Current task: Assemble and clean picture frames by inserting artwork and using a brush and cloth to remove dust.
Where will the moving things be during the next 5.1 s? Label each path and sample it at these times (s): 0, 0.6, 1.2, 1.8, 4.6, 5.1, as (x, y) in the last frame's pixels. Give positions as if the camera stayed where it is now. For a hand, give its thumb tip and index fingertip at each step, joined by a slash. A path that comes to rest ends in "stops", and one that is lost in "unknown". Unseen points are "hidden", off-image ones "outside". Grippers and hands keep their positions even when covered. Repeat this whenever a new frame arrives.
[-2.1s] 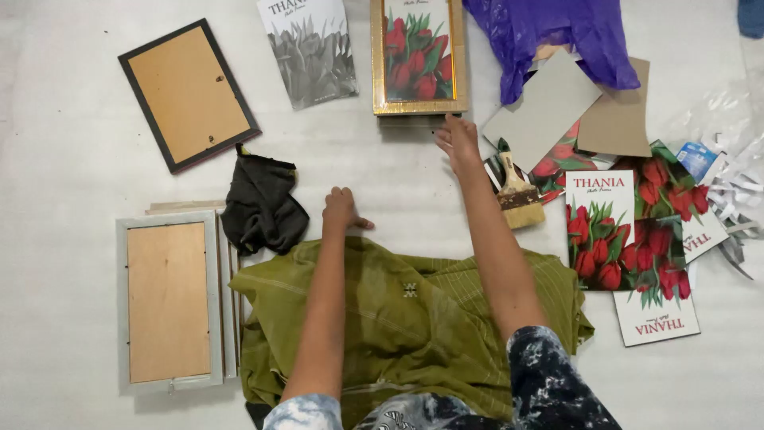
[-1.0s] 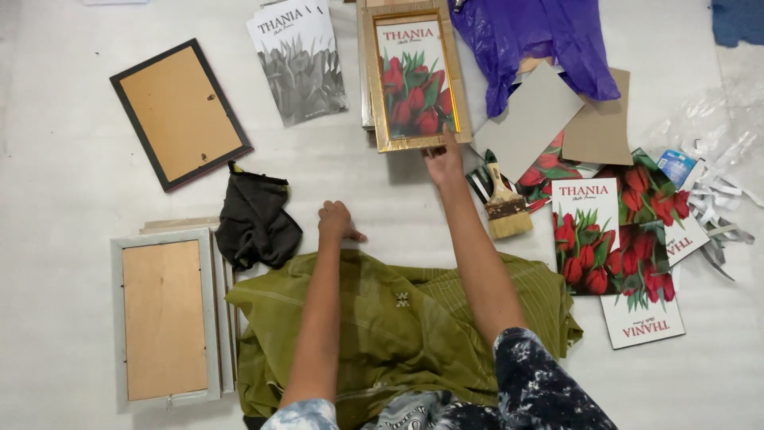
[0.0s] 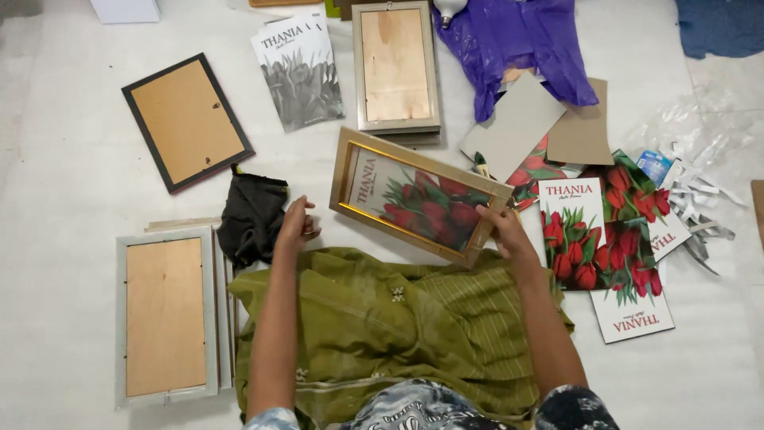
gold picture frame with tulip print and wooden back: (420, 197) (394, 209) stops
wide paintbrush with green-tipped wooden handle: (487, 174) (487, 174) (487, 174) (473, 183) (484, 185) (466, 193)
left hand: (304, 197)/(311, 207) (313, 201)/(313, 204) (331, 214)/(318, 206) (330, 217)/(320, 211) unknown
right hand: (480, 209)/(480, 209) (459, 224)/(448, 210) (463, 231)/(442, 204) (477, 206)/(480, 191) (481, 206)/(492, 186) (468, 211)/(480, 201)

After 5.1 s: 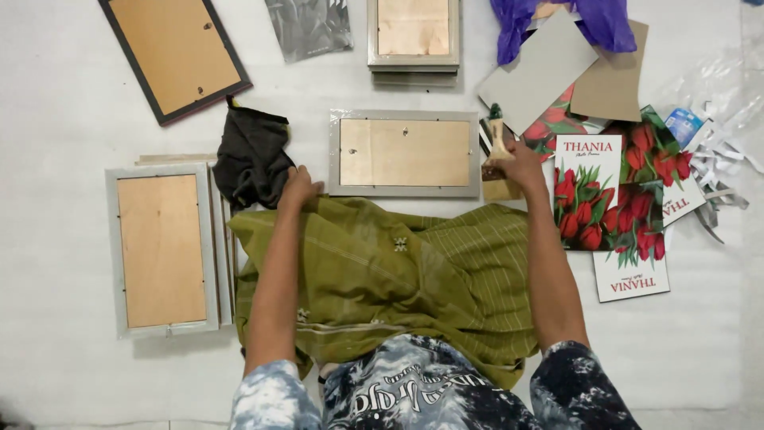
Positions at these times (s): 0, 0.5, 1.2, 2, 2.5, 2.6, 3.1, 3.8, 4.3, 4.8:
wide paintbrush with green-tipped wooden handle: (499, 155) (490, 175) (471, 178) (441, 182) (421, 172) (407, 198) (428, 126) (414, 135) (403, 158) (423, 126)
left hand: (317, 185)/(300, 174) (329, 193)/(307, 180) stops
right hand: (488, 165)/(503, 153) (482, 180)/(496, 169) (465, 179)/(468, 176) (436, 190)/(438, 205) (421, 180)/(414, 158) (405, 206)/(396, 191) (429, 134)/(416, 113) (417, 148)/(412, 142) (413, 171)/(391, 154) (429, 145)/(420, 131)

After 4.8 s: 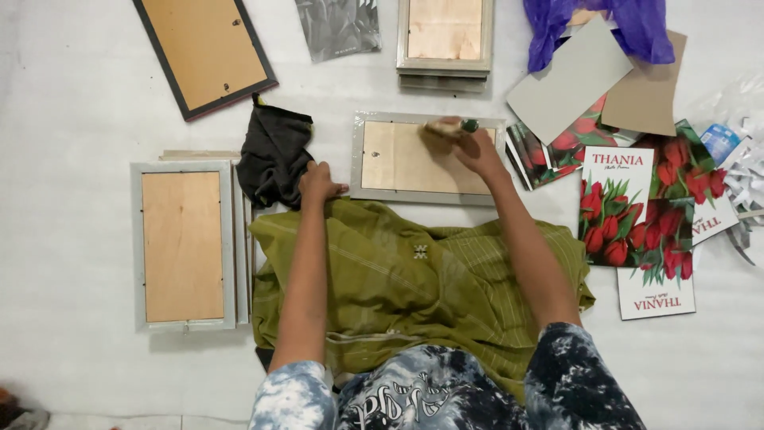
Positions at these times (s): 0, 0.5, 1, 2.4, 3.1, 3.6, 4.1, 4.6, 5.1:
wide paintbrush with green-tipped wooden handle: (446, 129) (486, 143) (521, 116) (453, 159) (423, 143) (392, 174) (382, 135) (398, 145) (435, 139)
right hand: (451, 149)/(443, 134) (481, 153)/(486, 150) (514, 119)/(511, 123) (442, 160)/(445, 148) (409, 157)/(416, 149) (384, 181)/(390, 188) (364, 138)/(375, 140) (385, 148)/(393, 146) (426, 142)/(429, 147)

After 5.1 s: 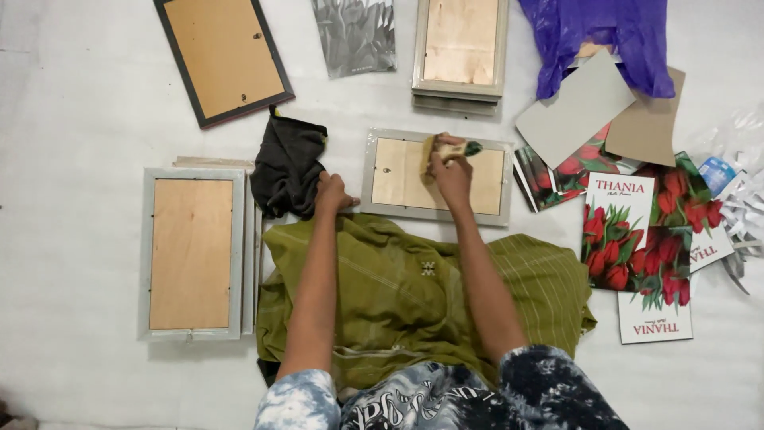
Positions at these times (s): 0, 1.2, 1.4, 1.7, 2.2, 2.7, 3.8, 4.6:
wide paintbrush with green-tipped wooden handle: (444, 153) (477, 180) (536, 148) (525, 192) (494, 216) (503, 225) (440, 196) (412, 191)
right hand: (435, 155)/(438, 161) (464, 187)/(475, 180) (519, 150)/(526, 157) (511, 196)/(518, 199) (489, 221)/(495, 219) (510, 234)/(497, 222) (448, 207)/(448, 203) (414, 204)/(416, 199)

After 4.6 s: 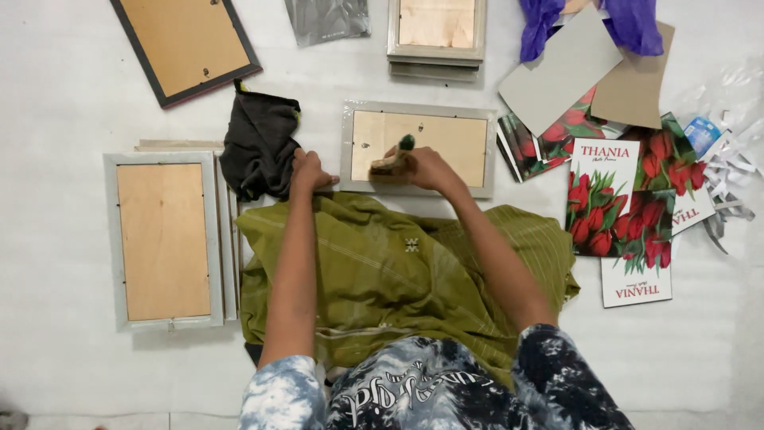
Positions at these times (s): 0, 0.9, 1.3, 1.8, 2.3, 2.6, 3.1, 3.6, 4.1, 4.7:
wide paintbrush with green-tipped wooden handle: (393, 161) (362, 157) (379, 151) (371, 112) (376, 117) (392, 121) (434, 121) (459, 126) (493, 127) (504, 153)
right hand: (395, 176)/(398, 170) (370, 171)/(373, 166) (362, 158)/(380, 151) (364, 117)/(371, 117) (367, 129)/(378, 131) (383, 125)/(393, 128) (429, 114)/(439, 116) (460, 117)/(473, 119) (492, 119)/(506, 116) (491, 163)/(502, 164)

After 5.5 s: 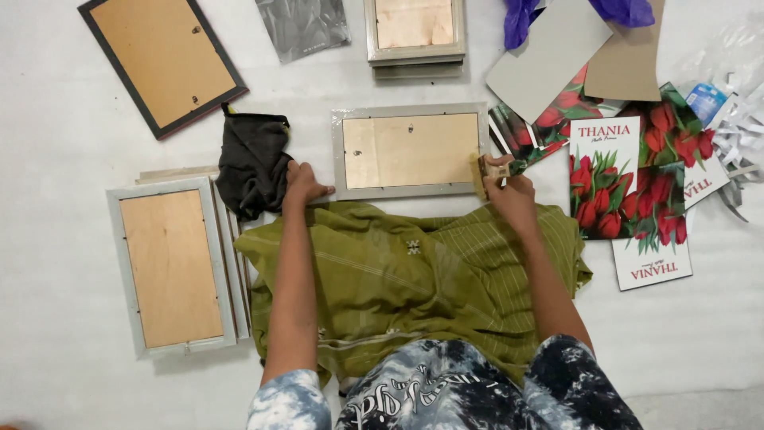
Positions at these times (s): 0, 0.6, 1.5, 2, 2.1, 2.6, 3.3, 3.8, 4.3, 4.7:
wide paintbrush with green-tipped wooden handle: (492, 172) (390, 170) (375, 172) (364, 149) (369, 144) (371, 157) (412, 128) (448, 122) (403, 118) (470, 124)
right hand: (479, 174)/(487, 177) (401, 183)/(395, 175) (380, 181)/(376, 175) (353, 153)/(362, 150) (355, 151)/(365, 150) (361, 165)/(369, 159) (401, 130)/(413, 134) (439, 125)/(449, 125) (395, 124)/(405, 127) (463, 128)/(474, 126)

